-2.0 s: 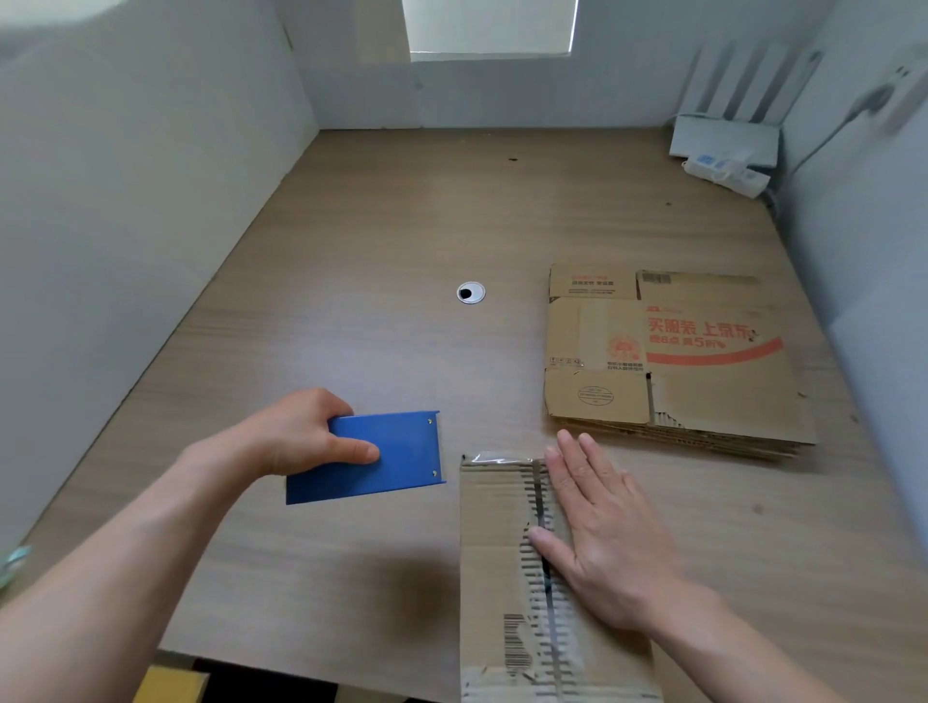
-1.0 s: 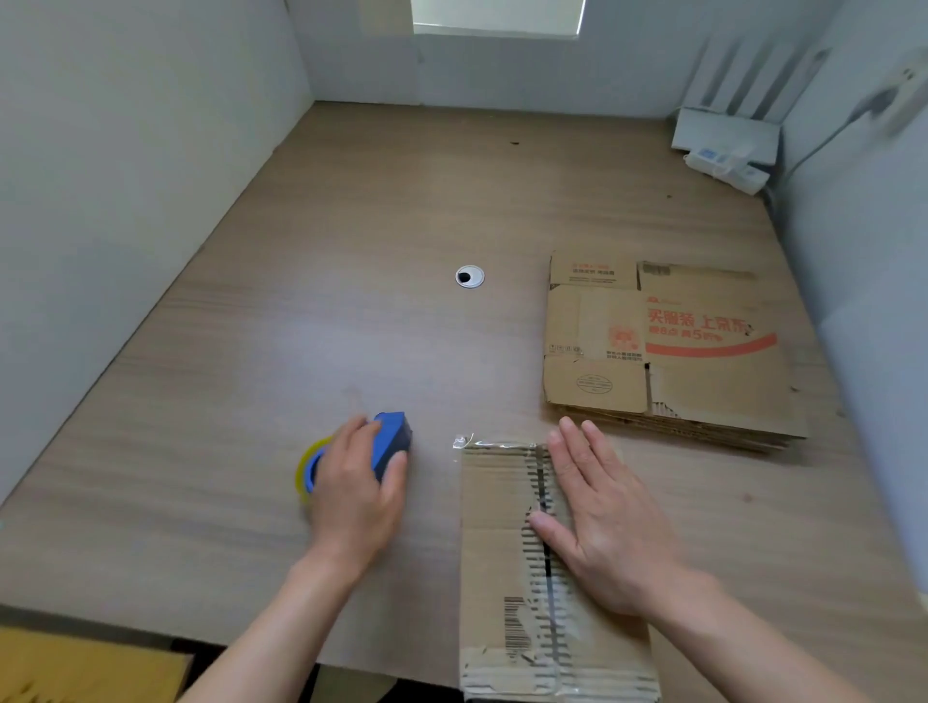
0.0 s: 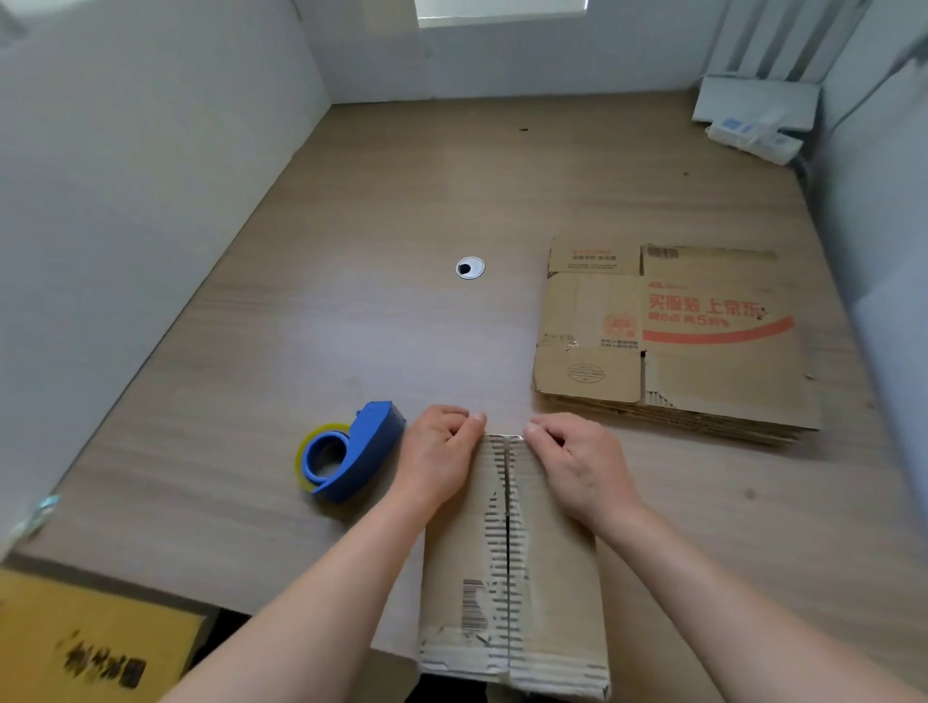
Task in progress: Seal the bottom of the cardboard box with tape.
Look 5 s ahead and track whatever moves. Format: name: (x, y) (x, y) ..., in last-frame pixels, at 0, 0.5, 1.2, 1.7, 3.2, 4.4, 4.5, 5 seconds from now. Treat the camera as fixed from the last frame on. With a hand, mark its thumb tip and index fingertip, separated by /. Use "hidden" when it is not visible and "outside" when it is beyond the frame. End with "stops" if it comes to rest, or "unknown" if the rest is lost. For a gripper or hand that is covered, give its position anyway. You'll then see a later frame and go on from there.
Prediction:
blue tape dispenser with yellowish tape roll: (351, 452) (351, 452) (351, 452) (351, 452) (351, 452) (406, 406) (415, 413) (389, 403)
plain brown cardboard box with black-striped seam: (510, 558) (516, 554) (524, 571) (532, 579) (519, 558) stops
left hand: (481, 411)/(486, 438) (465, 404)/(475, 438) (408, 484)/(394, 436) (445, 508)/(433, 456) (448, 459)/(415, 395) (359, 447)/(374, 417) (363, 452)/(368, 426) (396, 391)/(352, 400)
right hand: (528, 427)/(533, 449) (564, 423)/(544, 449) (683, 549)/(644, 583) (676, 609)/(626, 615) (511, 461)/(523, 426) (478, 407)/(477, 384) (495, 403)/(490, 414) (599, 434)/(597, 456)

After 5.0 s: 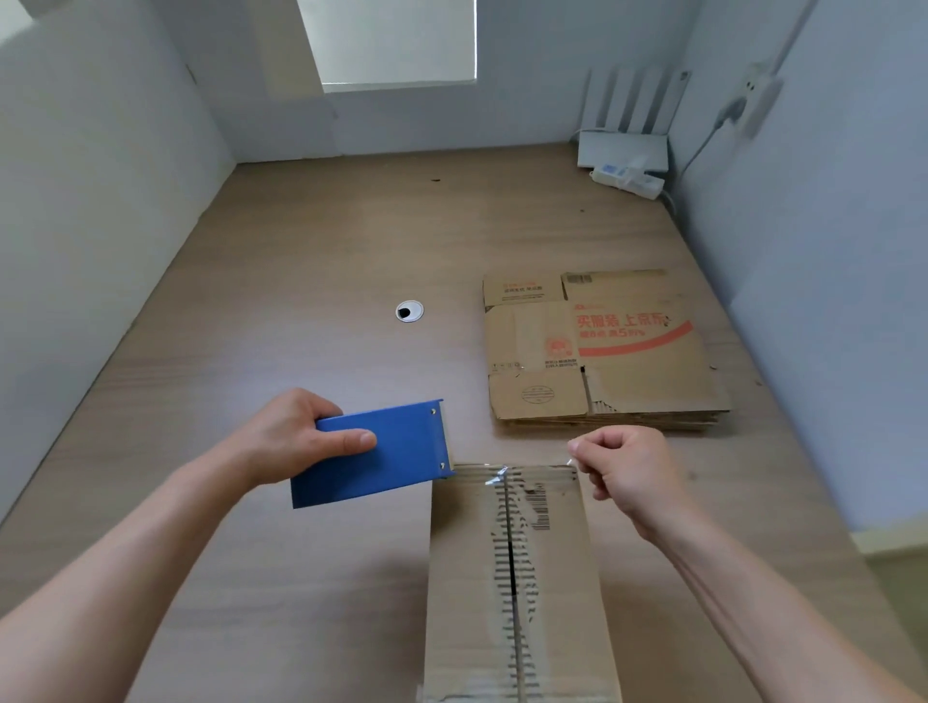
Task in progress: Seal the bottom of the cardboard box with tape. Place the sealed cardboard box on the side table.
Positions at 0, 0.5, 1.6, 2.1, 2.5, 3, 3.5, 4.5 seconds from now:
blue tape dispenser with yellowish tape roll: (370, 454) (382, 458) (341, 481) (333, 500) stops
plain brown cardboard box with black-striped seam: (515, 580) (515, 580) (514, 576) (517, 585) (518, 583) (510, 590) (517, 587) (517, 599)
left hand: (377, 439)/(332, 457) (387, 437)/(351, 455) (349, 508)/(329, 510) (484, 461)/(485, 466) (457, 446)/(480, 467) (512, 469)/(504, 458) (500, 603)/(431, 516) outside/(482, 585)
right hand: (570, 446)/(573, 467) (574, 456)/(626, 421) (491, 517)/(512, 440) (487, 509)/(499, 456) (561, 452)/(540, 476) (556, 448)/(554, 486) (565, 607)/(581, 515) (517, 675)/(560, 592)

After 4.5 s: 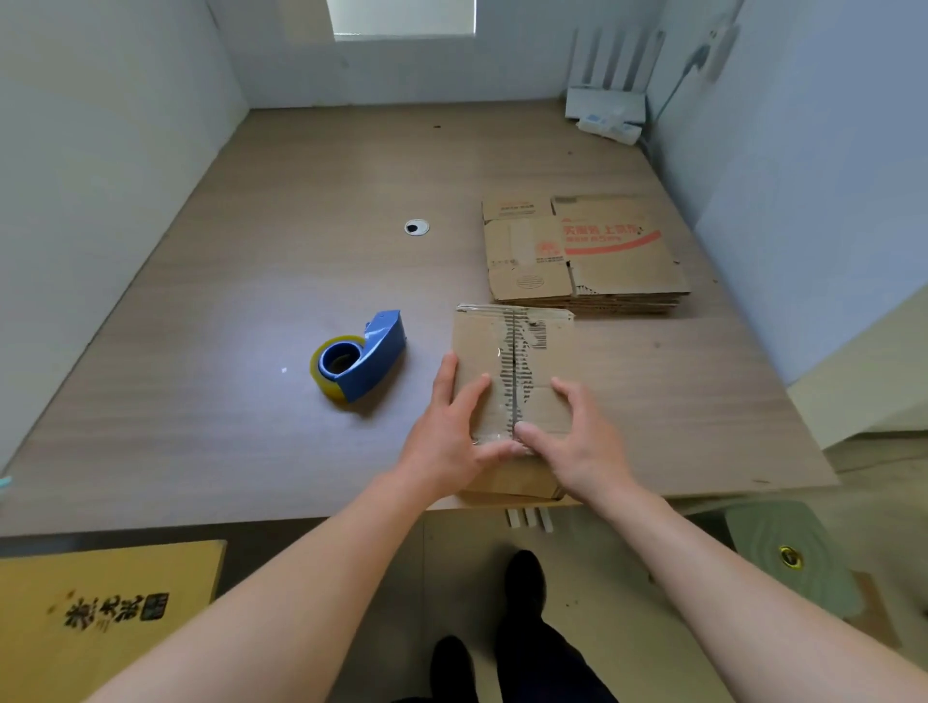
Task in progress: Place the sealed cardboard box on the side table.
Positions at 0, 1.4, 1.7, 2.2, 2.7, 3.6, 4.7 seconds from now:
plain brown cardboard box with black-striped seam: (513, 394) (532, 390) (513, 399) (493, 379) (493, 370) (495, 401) (484, 370)
left hand: (525, 446)/(486, 375) (507, 355)/(465, 309) (512, 443)/(456, 347) (439, 378)/(434, 350) (402, 316)/(385, 334) (488, 393)/(403, 329) (428, 421)/(388, 350)
right hand: (514, 426)/(547, 380) (586, 334)/(600, 348) (553, 341)/(603, 299) (601, 277)/(590, 322) (616, 292)/(603, 339) (526, 402)/(556, 361) (637, 347)/(624, 347)

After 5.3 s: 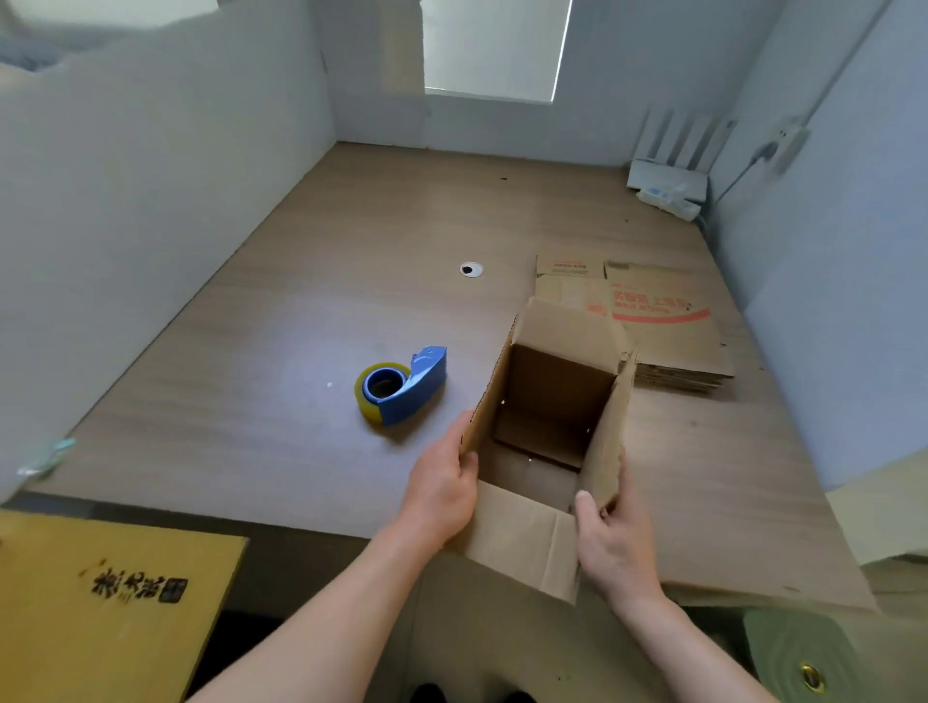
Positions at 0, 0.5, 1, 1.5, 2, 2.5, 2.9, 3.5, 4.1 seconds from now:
plain brown cardboard box with black-striped seam: (545, 442) (544, 463) outside hidden hidden hidden hidden hidden hidden
left hand: (469, 450)/(474, 430) (442, 499)/(422, 445) outside unknown
right hand: (575, 490)/(592, 458) (582, 469)/(574, 470) outside/(262, 701) outside outside unknown

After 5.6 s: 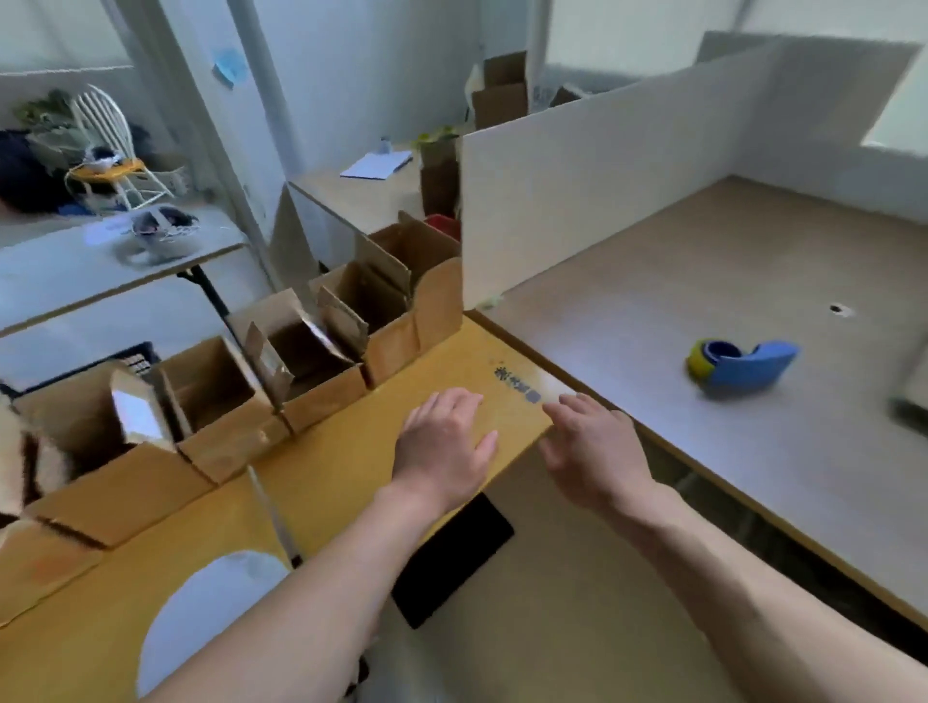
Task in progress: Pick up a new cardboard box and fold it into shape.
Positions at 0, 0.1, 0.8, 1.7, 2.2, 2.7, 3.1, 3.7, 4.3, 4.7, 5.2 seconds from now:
cardboard box with red print and stripe: (918, 380) (918, 380) (918, 380) (918, 380) outside outside outside outside outside outside outside
left hand: (494, 428)/(478, 395) (562, 423)/(549, 393) (832, 407)/(817, 389) outside outside outside outside outside outside outside outside
right hand: (540, 437)/(540, 409) (615, 440)/(617, 425) (879, 442)/(912, 442) outside outside outside outside outside outside outside outside

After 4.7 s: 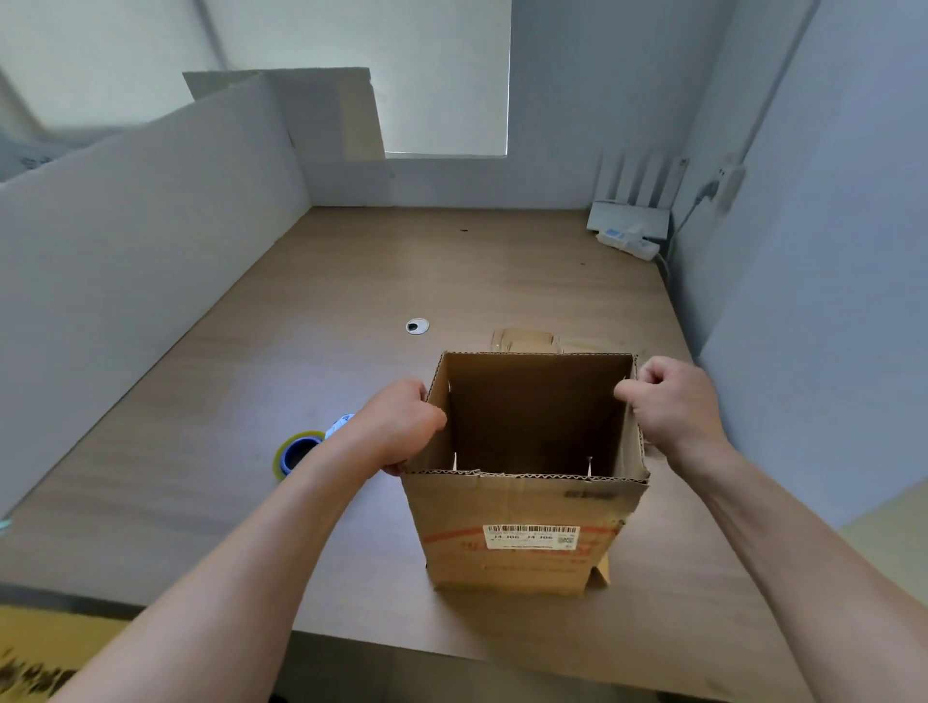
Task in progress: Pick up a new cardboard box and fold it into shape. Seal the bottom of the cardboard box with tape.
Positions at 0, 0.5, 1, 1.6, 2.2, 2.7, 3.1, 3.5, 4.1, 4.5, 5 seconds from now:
blue tape dispenser with yellowish tape roll: (307, 449) (307, 449) (307, 449) (307, 449) (307, 449) (307, 449) (307, 449) (307, 449) (325, 449) (392, 394) (426, 417)
cardboard box with red print and stripe: (525, 471) (523, 469) (527, 474) (527, 477) (521, 508) (513, 512) (475, 478) (457, 475) (452, 471) (454, 462) (463, 473)
left hand: (428, 417)/(424, 416) (489, 413)/(460, 417) (476, 464)/(439, 406) (478, 432)/(466, 410) (460, 446)/(442, 427) (450, 495)/(434, 451) (429, 459)/(418, 430) (432, 459)/(424, 430) (322, 466)/(313, 458) (357, 426)/(367, 407) (383, 428)/(400, 420)
right hand: (622, 392)/(643, 399) (546, 403)/(589, 321) (591, 402)/(580, 433) (589, 445)/(608, 411) (576, 465)/(584, 447) (569, 504)/(574, 477) (533, 470)/(537, 451) (465, 477)/(468, 463) (465, 479)/(465, 472) (476, 449)/(483, 405) (481, 439)/(476, 439)

